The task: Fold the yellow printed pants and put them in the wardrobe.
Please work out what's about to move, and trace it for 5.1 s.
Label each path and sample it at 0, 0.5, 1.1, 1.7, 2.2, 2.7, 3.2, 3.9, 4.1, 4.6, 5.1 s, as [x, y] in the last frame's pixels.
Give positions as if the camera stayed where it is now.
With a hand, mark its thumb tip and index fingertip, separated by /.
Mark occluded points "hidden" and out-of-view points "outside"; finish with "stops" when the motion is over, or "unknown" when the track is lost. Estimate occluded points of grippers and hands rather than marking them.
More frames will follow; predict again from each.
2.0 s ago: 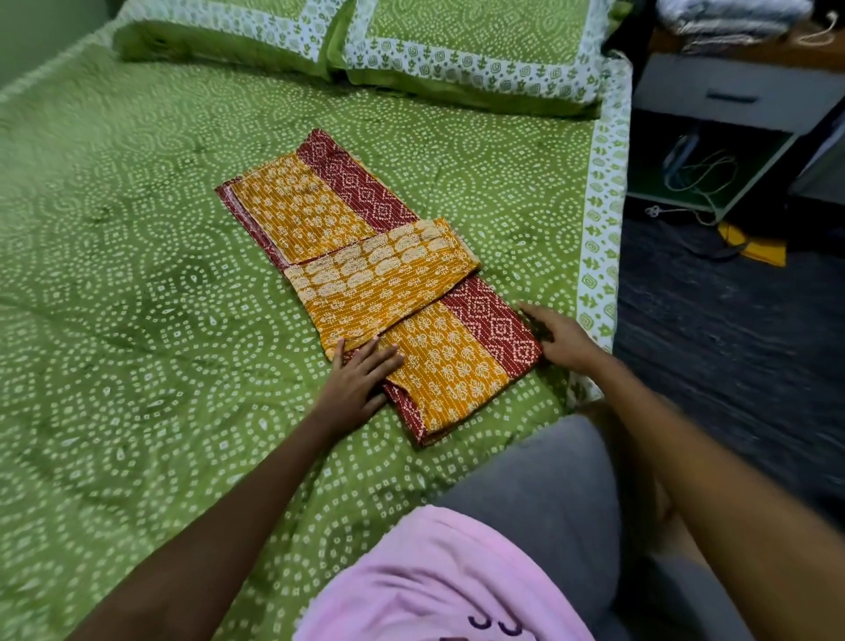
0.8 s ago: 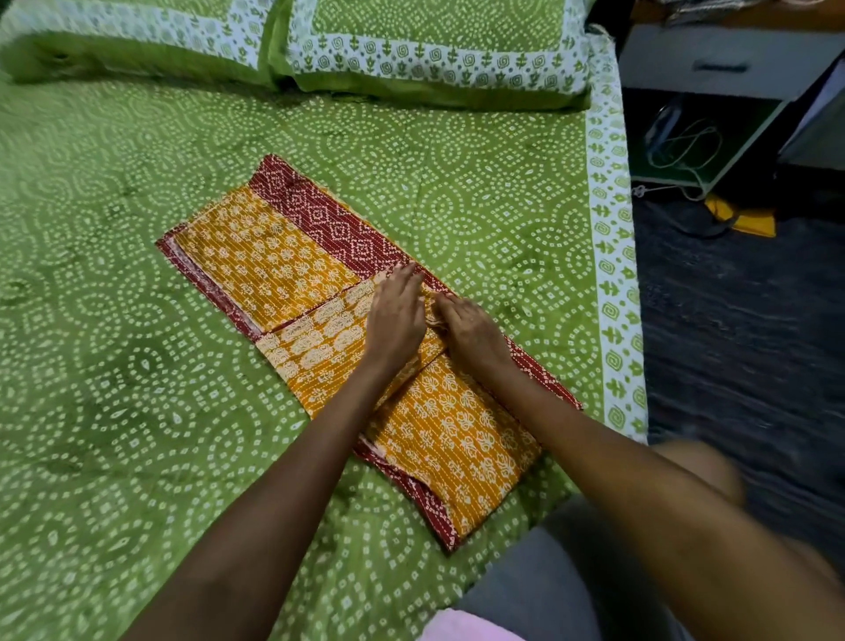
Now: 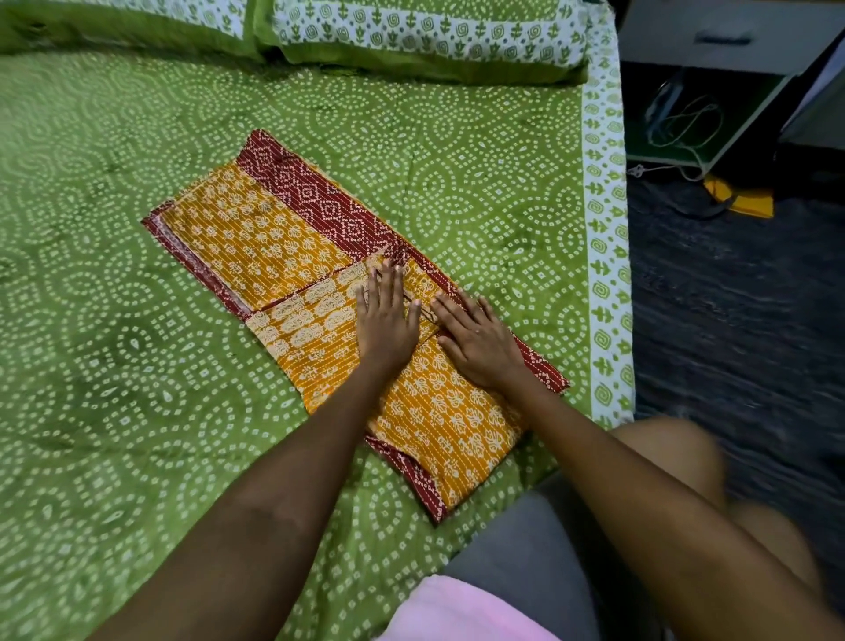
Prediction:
yellow printed pants with red border: [349, 317] [354, 326] [331, 311] [317, 285] [271, 376] [265, 376] [266, 363] [263, 354] [271, 358] [267, 369] [261, 362]
left hand: [417, 301]/[392, 267] [442, 446]/[439, 396] [378, 433]/[387, 423] [371, 377]/[294, 382] [213, 497]/[206, 473] [201, 458]/[185, 446] [203, 437]/[173, 433] [287, 451]/[267, 398] [249, 433]/[239, 388] [185, 478]/[222, 420] [162, 418]/[205, 433]
right hand: [441, 337]/[437, 298] [517, 366]/[496, 342] [500, 332]/[499, 335] [438, 291]/[461, 271] [375, 448]/[377, 421] [377, 405]/[372, 403] [371, 380]/[391, 361] [288, 446]/[291, 388] [317, 407]/[313, 366] [364, 466]/[333, 407] [334, 380]/[343, 379]

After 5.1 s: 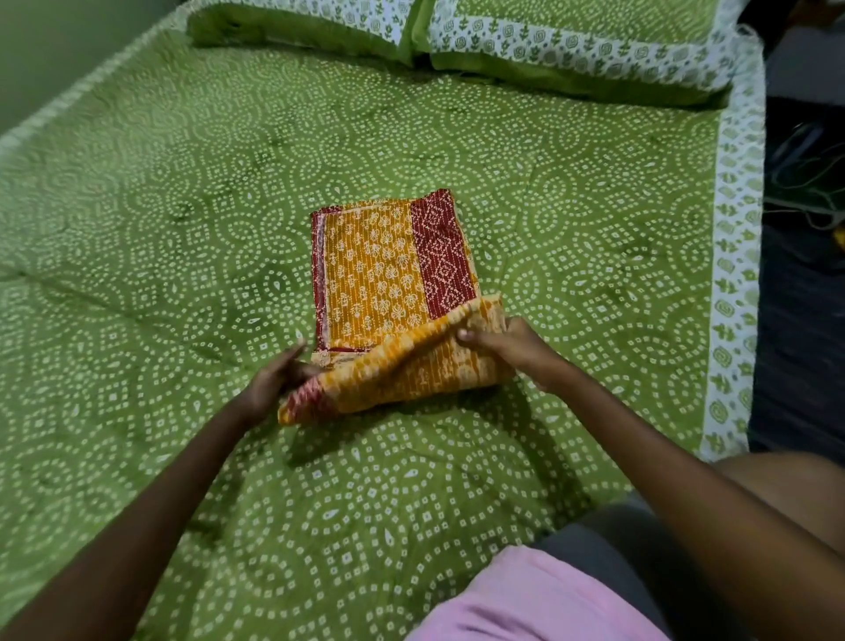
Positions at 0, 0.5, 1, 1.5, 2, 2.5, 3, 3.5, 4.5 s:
yellow printed pants with red border: [396, 311] [397, 290] [398, 328] [402, 334] [397, 332] [399, 338] [393, 329] [394, 287] [396, 323]
left hand: [309, 341]/[335, 365] [333, 323]/[323, 358] [322, 368]/[319, 406] [402, 364]/[385, 324] [404, 378]/[391, 339] [357, 366]/[350, 334] [322, 350]/[337, 336] [334, 292]/[328, 321] [391, 308]/[377, 275]
right hand: [460, 338]/[464, 340] [470, 314]/[484, 316] [485, 348]/[485, 373] [420, 357]/[431, 322] [408, 366]/[414, 327] [457, 435]/[461, 355] [470, 362]/[469, 342] [461, 274]/[467, 269] [395, 307]/[401, 273]

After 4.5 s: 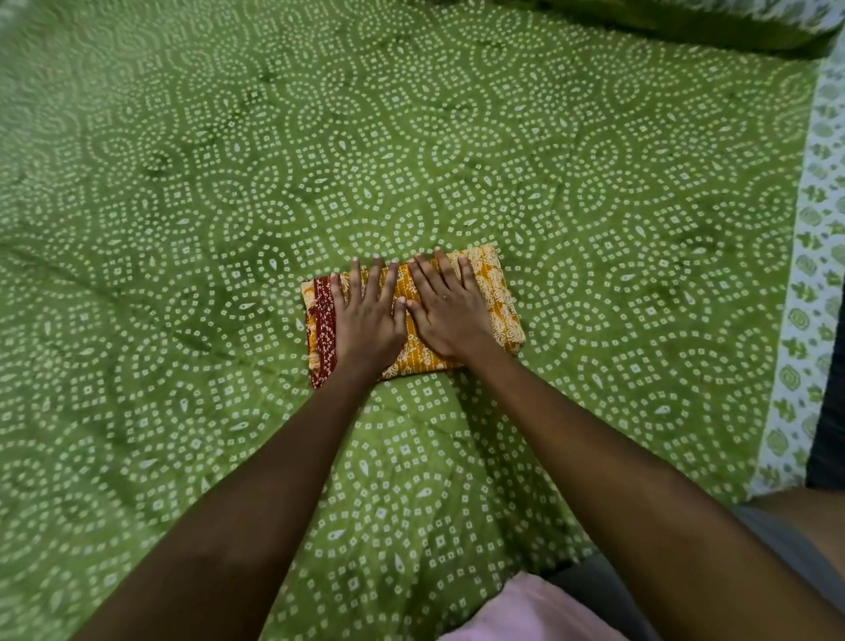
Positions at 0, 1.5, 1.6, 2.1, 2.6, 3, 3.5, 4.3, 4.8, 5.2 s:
yellow printed pants with red border: [409, 315] outside outside hidden hidden hidden hidden hidden hidden hidden
left hand: [404, 297]/[389, 257] [714, 171]/[696, 150] outside/[837, 97] unknown
right hand: [410, 297]/[417, 255] outside outside unknown

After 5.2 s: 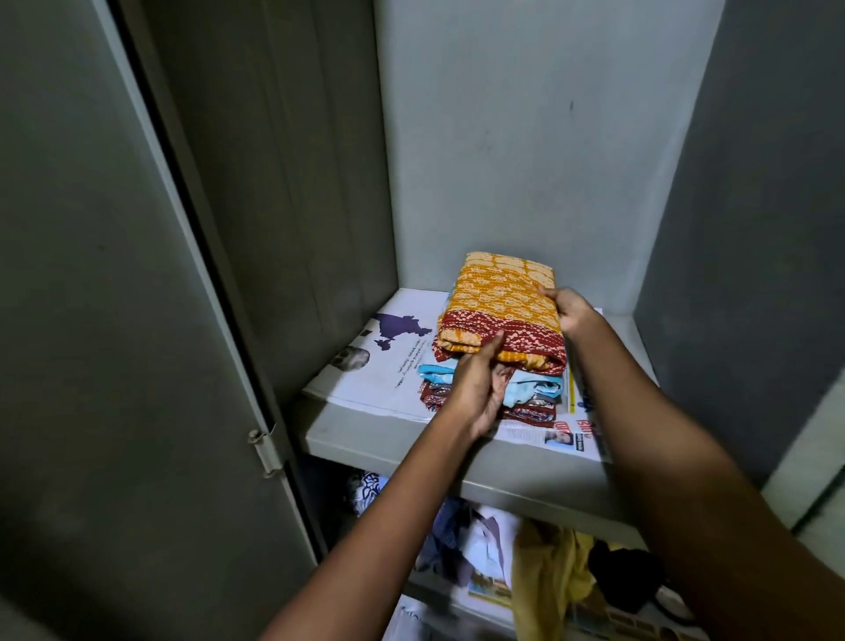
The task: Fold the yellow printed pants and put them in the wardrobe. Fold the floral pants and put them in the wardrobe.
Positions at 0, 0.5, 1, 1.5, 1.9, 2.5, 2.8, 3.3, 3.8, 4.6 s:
yellow printed pants with red border: [502, 311] [499, 312] [502, 312] [494, 315] [501, 308] [500, 322] [496, 334] [496, 334] hidden hidden
left hand: [507, 338]/[521, 344] [494, 344]/[511, 347] [503, 300]/[488, 291] [528, 339]/[470, 299] [526, 341]/[470, 301] [482, 373]/[467, 339] [499, 576]/[507, 530] outside unknown
right hand: [535, 295]/[529, 295] [534, 285]/[537, 286] [483, 313]/[488, 286] [492, 286]/[519, 268] [481, 328]/[512, 296] [526, 390]/[521, 361] [575, 552]/[549, 525] outside unknown

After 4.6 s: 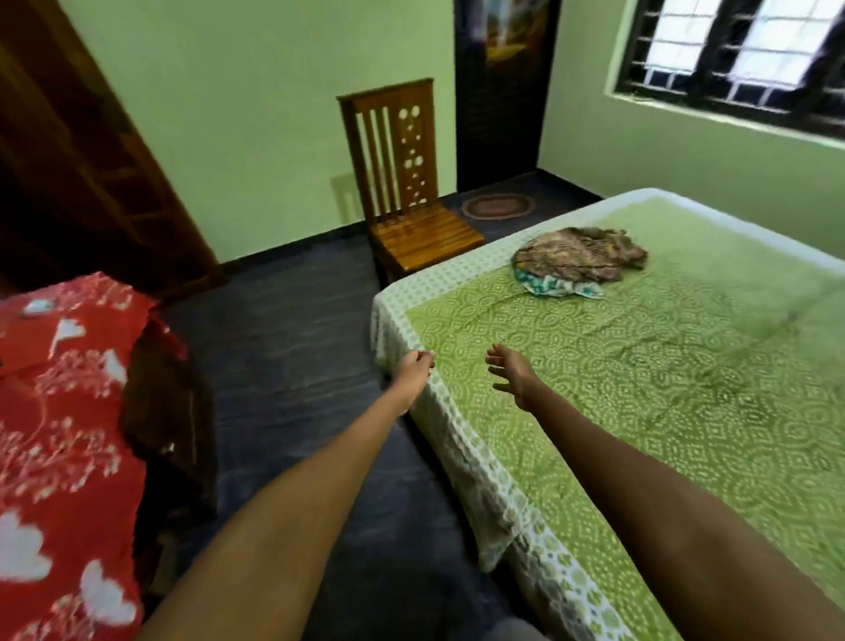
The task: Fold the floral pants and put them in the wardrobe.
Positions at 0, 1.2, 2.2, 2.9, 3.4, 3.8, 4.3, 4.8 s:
brown and pink floral pants: [578, 254] [578, 254] [568, 243] [541, 252] [518, 215] [524, 180] [538, 195] [510, 205]
left hand: [429, 353]/[434, 364] [488, 234]/[488, 241] [507, 252]/[506, 262] [517, 232]/[517, 242] [514, 142]/[518, 134] [508, 99]/[508, 104] [496, 179]/[500, 182] [523, 103]/[514, 116]
right hand: [492, 345]/[483, 355] [520, 244]/[509, 246] [522, 263]/[521, 264] [524, 261]/[523, 259] [536, 189]/[538, 189] [515, 123]/[512, 130] [546, 56]/[532, 62] [512, 138]/[510, 142]

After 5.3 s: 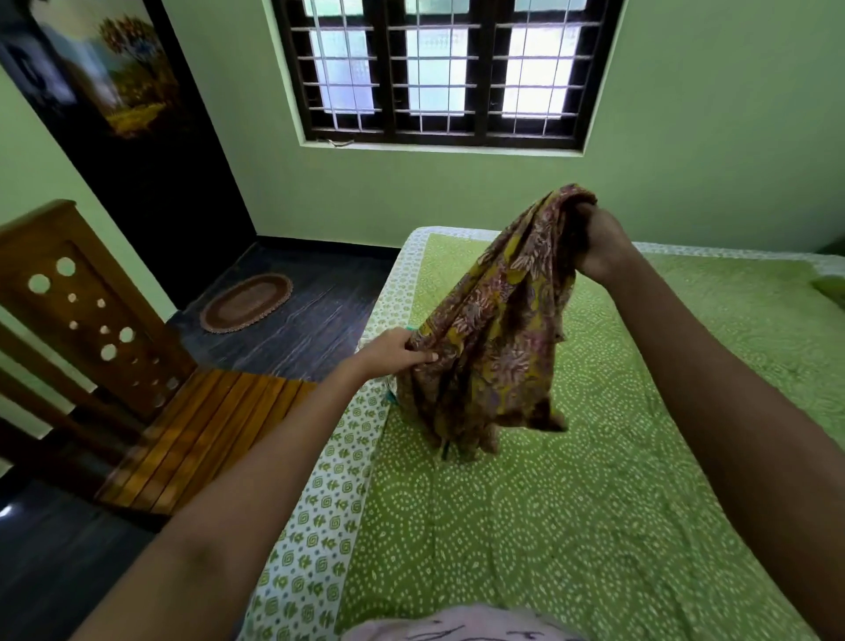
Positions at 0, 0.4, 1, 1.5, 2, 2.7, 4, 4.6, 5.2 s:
brown and pink floral pants: [499, 330] [435, 394] [453, 373] [452, 382] [474, 331] [479, 327] [459, 349] [448, 407] [465, 409]
left hand: [436, 357]/[412, 360] [442, 262]/[450, 278] [390, 337]/[352, 331] [442, 286]/[436, 294] [398, 293]/[391, 282] [460, 225]/[478, 239] [438, 238]/[481, 253] [342, 319]/[358, 341] [343, 317]/[356, 329]
right hand: [561, 208]/[541, 205] [476, 312]/[478, 315] [501, 292]/[498, 303] [486, 297]/[513, 306] [513, 228]/[508, 242] [542, 323]/[540, 328] [447, 391]/[437, 396] [574, 305]/[566, 317] [621, 320]/[614, 321]

